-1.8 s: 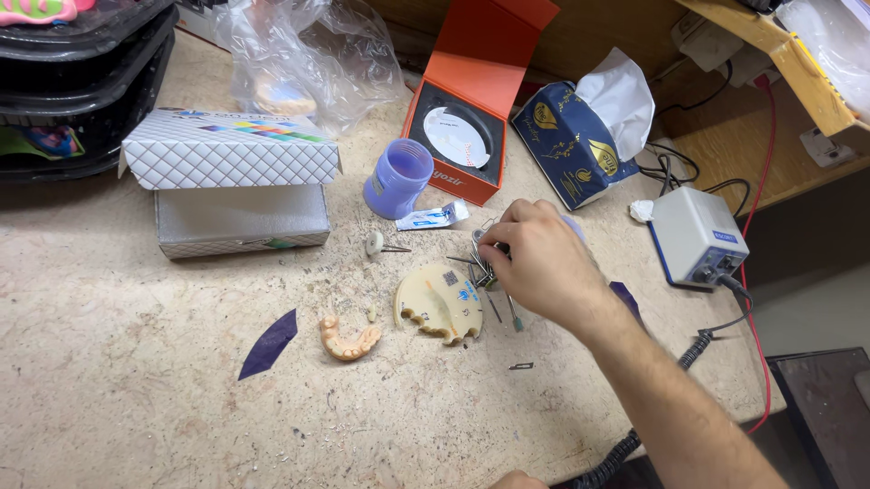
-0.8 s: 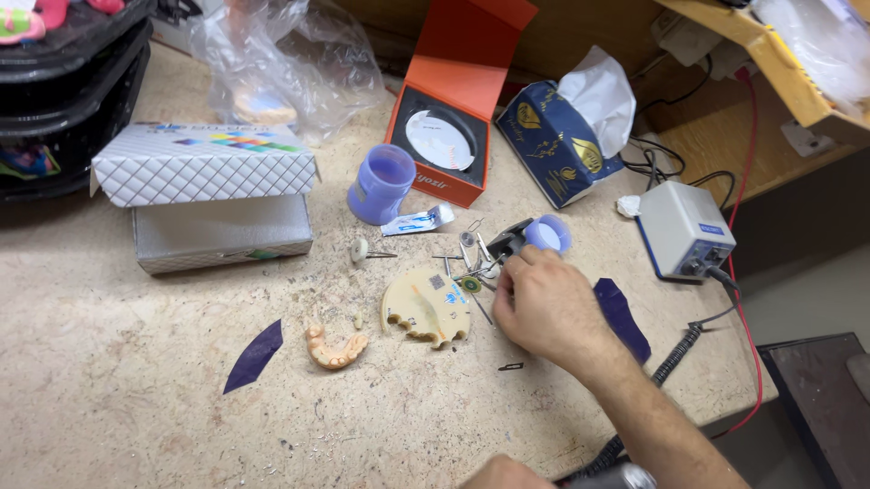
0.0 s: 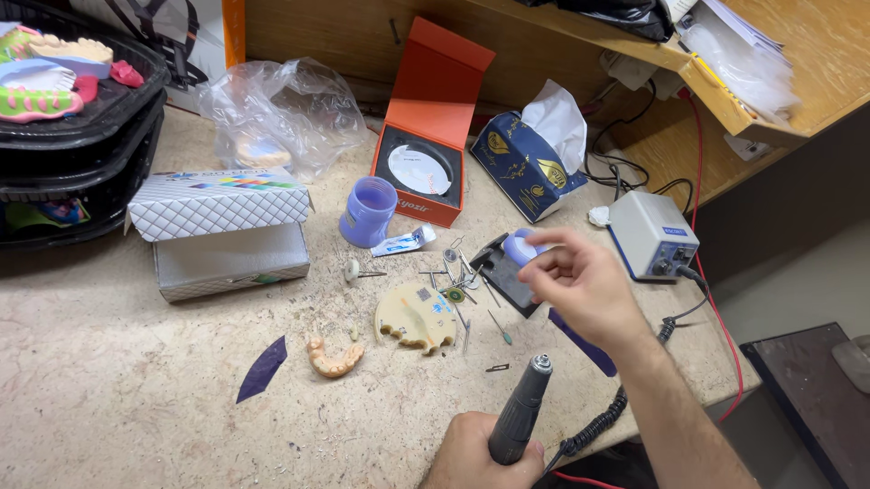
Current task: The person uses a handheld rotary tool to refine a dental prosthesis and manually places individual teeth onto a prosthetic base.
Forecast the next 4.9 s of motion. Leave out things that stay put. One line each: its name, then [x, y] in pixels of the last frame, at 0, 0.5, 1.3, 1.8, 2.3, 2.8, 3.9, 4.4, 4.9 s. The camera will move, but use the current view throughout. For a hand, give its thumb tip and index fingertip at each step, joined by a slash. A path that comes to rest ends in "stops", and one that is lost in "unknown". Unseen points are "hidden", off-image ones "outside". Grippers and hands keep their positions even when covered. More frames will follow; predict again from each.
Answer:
dark grey rotary handpiece: [518, 412] [581, 481] [512, 376] [515, 375] [507, 363] [529, 376] [486, 200] [413, 297] [432, 278]
thin metal bur: [466, 336] [487, 323] [534, 293] [531, 300] [522, 287] [556, 309] hidden [393, 301] [426, 272]
small ivory tooth crown: [353, 333] [353, 333] [353, 333] [353, 333] [353, 333] [353, 333] hidden hidden [363, 283]
left hand: [534, 452]/[503, 469] outside/[547, 483] [532, 433]/[518, 454] [530, 434]/[521, 455] [524, 425]/[518, 446] [545, 430]/[540, 436] [347, 330]/[357, 323] [342, 271]/[368, 264] [359, 292]/[378, 281]
right hand: [530, 268]/[528, 242] [477, 345]/[489, 348] [543, 290]/[531, 258] [537, 302]/[525, 272] [591, 259]/[578, 218] [508, 377]/[522, 338] [449, 189]/[469, 168] [368, 289]/[364, 256] [383, 299]/[382, 255]

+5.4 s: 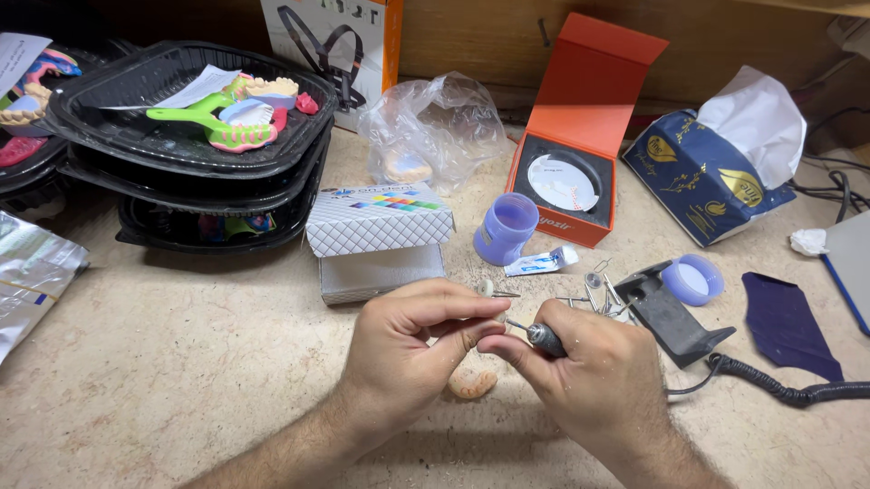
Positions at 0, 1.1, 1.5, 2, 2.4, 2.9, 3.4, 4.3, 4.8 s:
dark grey rotary handpiece: [548, 340] [542, 340] [540, 342] [542, 346] [552, 352] [580, 341] [529, 391] [686, 293] [707, 324]
thin metal bur: [517, 325] [512, 325] [511, 327] [511, 329] [521, 344] [507, 364] [494, 383] [579, 301] [624, 258]
small ivory tooth crown: [500, 318] [497, 320] [494, 321] [496, 323] [497, 317] [509, 319] [509, 351] [509, 404] [517, 385]
peach horseshoe-shaped dental model: [472, 386] [472, 386] [472, 386] [472, 386] [472, 386] [472, 386] [465, 393] [499, 373] [487, 365]
left hand: [491, 332]/[503, 307] [484, 330]/[501, 313] [484, 331]/[499, 314] [484, 330]/[500, 312] [485, 326]/[502, 305] [494, 328]/[510, 316] [439, 433]/[457, 397] [472, 387]/[471, 382] [458, 389]/[461, 373]
right hand: [485, 350]/[550, 351] [482, 349]/[537, 346] [479, 348]/[540, 352] [480, 349]/[539, 354] [494, 353]/[548, 360] [525, 337]/[523, 307] [504, 429]/[504, 410] [678, 314]/[685, 254] [489, 417]/[484, 392]

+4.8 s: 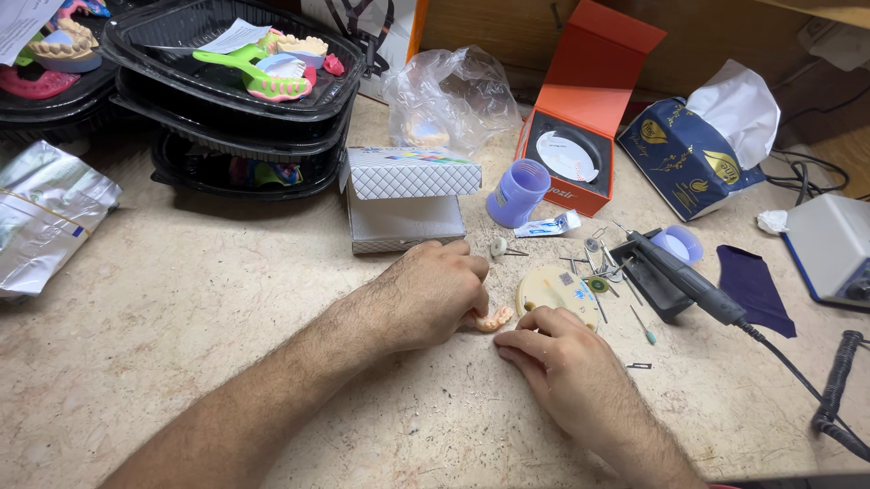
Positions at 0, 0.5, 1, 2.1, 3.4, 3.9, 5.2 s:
small ivory tooth crown: [528, 328] [536, 312] hidden hidden [491, 300] [494, 300] hidden
peach horseshoe-shaped dental model: [492, 321] [495, 320] [501, 319] [473, 325] [491, 308] stops
left hand: [475, 331]/[477, 318] [474, 328]/[475, 319] [478, 330]/[478, 320] [467, 336]/[468, 319] [479, 313]/[478, 304] [479, 315]/[479, 297] [488, 316]/[485, 300]
right hand: [503, 354]/[497, 335] [535, 335]/[534, 309] [584, 390]/[581, 364] [491, 341]/[483, 280] [500, 322]/[501, 292] [503, 323]/[505, 297] [500, 331]/[501, 298]

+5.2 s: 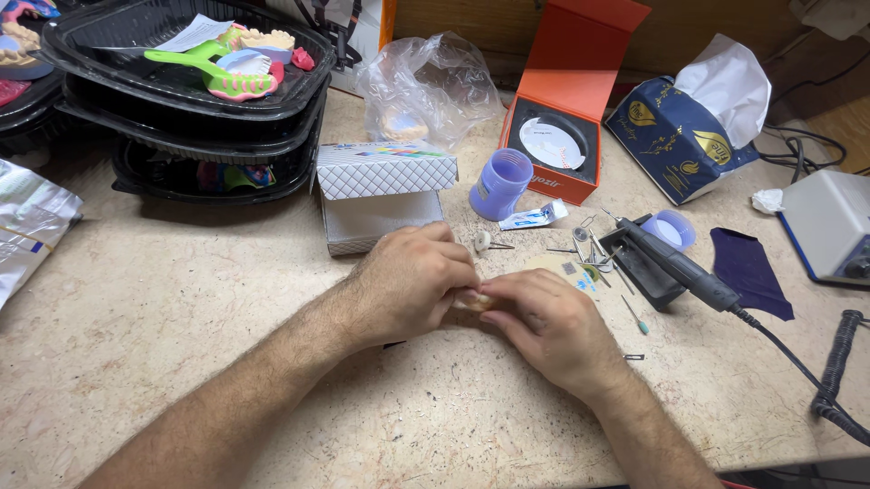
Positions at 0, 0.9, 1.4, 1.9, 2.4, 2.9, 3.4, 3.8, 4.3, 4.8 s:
peach horseshoe-shaped dental model: [472, 302] [462, 312] [456, 307] [458, 310] [477, 295] [489, 287] [496, 287] [492, 315] [487, 335] [487, 335]
narrow purple articulating paper strip: [393, 344] [393, 344] [393, 344] [393, 344] [393, 344] [393, 344] [393, 344] [393, 344] [404, 321] [500, 377]
left hand: [473, 306]/[469, 289] [460, 322]/[460, 306] [451, 309]/[458, 301] [452, 315]/[457, 306] [469, 322]/[471, 294] [484, 304]/[505, 260] [489, 301]/[499, 276] [469, 311]/[465, 275] [382, 351]/[374, 352] [510, 404]/[509, 392]
right hand: [485, 321]/[485, 287] [478, 329]/[474, 308] [471, 332]/[473, 311] [473, 328]/[468, 307] [490, 311]/[485, 292] [509, 302]/[508, 273] [510, 303]/[509, 275] [517, 319]/[509, 293] [527, 356]/[526, 335] [503, 424]/[514, 378]

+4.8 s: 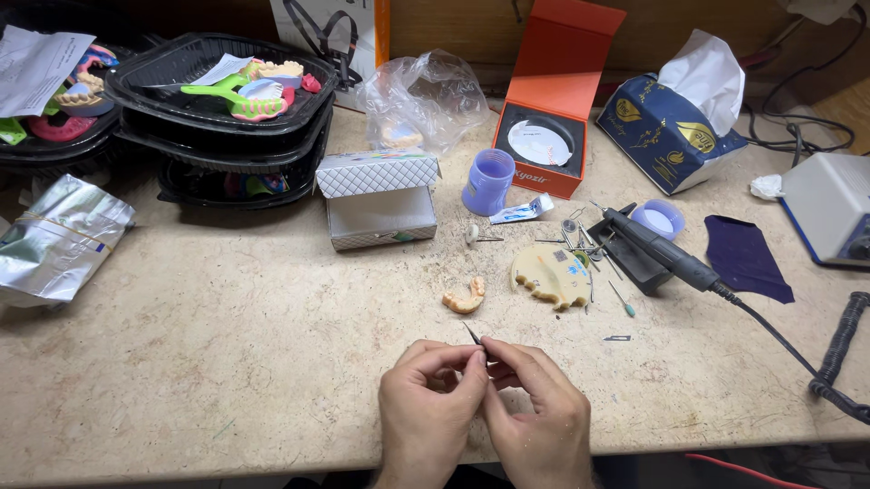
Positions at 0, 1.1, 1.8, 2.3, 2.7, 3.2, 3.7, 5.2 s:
peach horseshoe-shaped dental model: [464, 302] hidden [472, 279] [474, 276] [473, 276] [473, 275] [473, 275] [478, 286]
narrow purple articulating paper strip: [474, 338] [470, 281] [475, 291] [477, 291] [479, 295] [477, 291] [477, 293] hidden
left hand: [483, 361]/[484, 353] [453, 305]/[453, 301] [462, 301]/[460, 294] [458, 309]/[457, 300] [466, 303]/[464, 301] [470, 308]/[463, 302] [471, 307]/[462, 301] [466, 301]/[469, 291]
right hand: [477, 378]/[485, 338] [482, 294]/[484, 285] [482, 303]/[484, 290] [479, 311]/[483, 301] [482, 315]/[485, 304] [480, 312]/[488, 310] [476, 311]/[490, 312] [493, 302]/[484, 289]

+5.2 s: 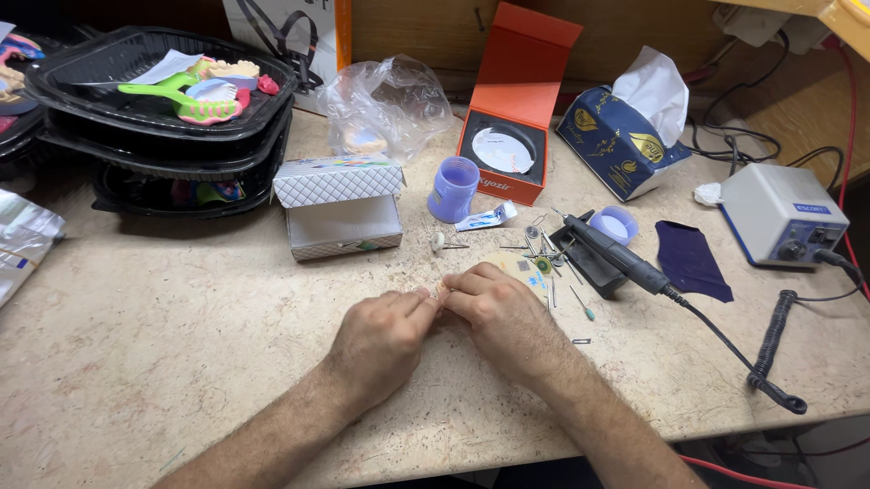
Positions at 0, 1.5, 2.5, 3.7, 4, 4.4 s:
dark grey rotary handpiece: [617, 257] [500, 239] [475, 240] stops
thin metal bur: [557, 212] [490, 234] [457, 229] stops
peach horseshoe-shaped dental model: [440, 295] [422, 293] stops
left hand: [428, 310]/[430, 299] [432, 238]/[453, 230] [435, 234]/[446, 220] stops
right hand: [455, 310]/[446, 297] [446, 245]/[447, 217] [433, 251]/[458, 253] [439, 249]/[459, 254] [438, 250]/[462, 255] [437, 252]/[464, 263]

